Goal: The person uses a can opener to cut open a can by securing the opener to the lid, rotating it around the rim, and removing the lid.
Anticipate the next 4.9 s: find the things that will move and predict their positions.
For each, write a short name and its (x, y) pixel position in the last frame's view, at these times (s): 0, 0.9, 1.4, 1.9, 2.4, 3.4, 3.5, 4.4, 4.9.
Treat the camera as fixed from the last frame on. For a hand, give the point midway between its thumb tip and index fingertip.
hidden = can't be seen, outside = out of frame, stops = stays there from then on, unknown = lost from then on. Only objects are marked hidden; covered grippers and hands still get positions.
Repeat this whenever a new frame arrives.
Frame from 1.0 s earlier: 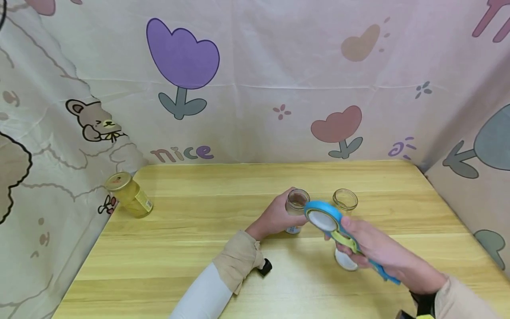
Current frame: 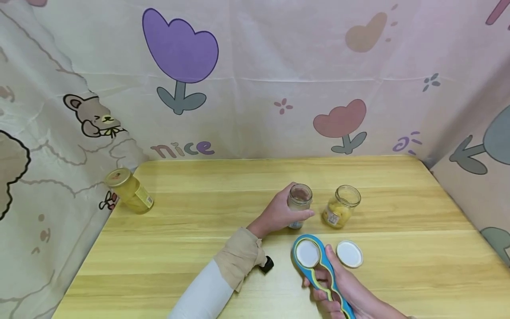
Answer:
blue and yellow jar opener: (324, 278) (323, 279) (322, 278) (321, 277) (311, 278) (318, 237) (319, 233) (333, 216) (330, 207)
left hand: (307, 204) (307, 203) (308, 203) (308, 203) (308, 204) (305, 202) (302, 198) (182, 151) (129, 155)
right hand: (314, 269) (311, 266) (311, 266) (308, 265) (301, 266) (312, 221) (315, 216) (322, 210) (320, 219)

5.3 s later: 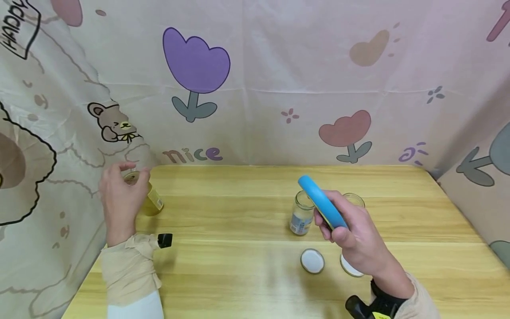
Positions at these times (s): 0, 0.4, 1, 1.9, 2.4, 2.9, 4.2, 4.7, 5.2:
blue and yellow jar opener: (330, 212) (329, 212) (328, 212) (327, 215) (327, 215) (326, 216) (320, 214) (316, 213) (313, 215)
glass jar with yellow label: (151, 200) (151, 200) (148, 196) (163, 193) (180, 192) (200, 194) (248, 204) (255, 207) (263, 212)
gold jar lid with printed top: (131, 177) (131, 177) (133, 179) (149, 177) (168, 175) (191, 176) (244, 187) (252, 190) (261, 195)
left hand: (131, 167) (124, 168) (133, 177) (153, 177) (172, 178) (195, 180) (250, 194) (258, 199) (268, 204)
right hand: (320, 219) (318, 218) (315, 217) (314, 216) (314, 216) (314, 218) (309, 215) (304, 215) (299, 216)

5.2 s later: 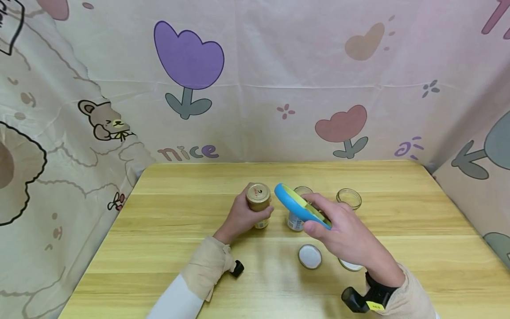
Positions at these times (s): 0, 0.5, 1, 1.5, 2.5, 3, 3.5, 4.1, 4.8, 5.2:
blue and yellow jar opener: (309, 212) (310, 207) (306, 208) (298, 203) (277, 211) (276, 210) (275, 212) (275, 213) (274, 217) (273, 220)
glass jar with yellow label: (259, 209) (265, 213) (264, 214) (264, 215) (262, 223) (262, 224) (262, 225) (261, 226) (259, 230) (258, 235)
gold jar lid with printed top: (257, 192) (265, 196) (264, 197) (263, 198) (264, 198) (264, 198) (262, 200) (260, 202) (257, 207) (254, 212)
left hand: (264, 201) (271, 206) (271, 208) (271, 208) (268, 208) (267, 209) (267, 209) (265, 210) (265, 215) (263, 225)
right hand: (295, 213) (295, 207) (292, 206) (285, 198) (268, 215) (264, 214) (264, 215) (263, 216) (263, 221) (261, 222)

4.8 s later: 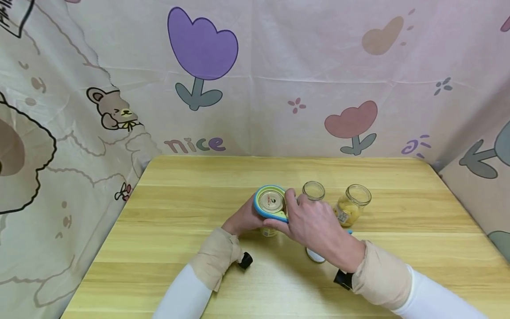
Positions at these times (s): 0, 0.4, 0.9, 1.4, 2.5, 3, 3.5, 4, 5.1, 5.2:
blue and yellow jar opener: (287, 211) (286, 214) (285, 214) (287, 210) (315, 246) (310, 257) (314, 259) (336, 252) (407, 246) (407, 247)
glass jar with yellow label: (269, 224) (268, 229) (268, 231) (269, 229) (271, 204) stops
gold jar lid with printed top: (271, 201) (269, 206) (269, 208) (270, 204) (290, 299) stops
left hand: (275, 209) (274, 219) (274, 223) (274, 220) (279, 203) stops
right hand: (276, 215) (274, 216) (276, 222) (276, 214) (301, 251) (294, 260) (299, 261) (325, 249) (404, 248) (405, 249)

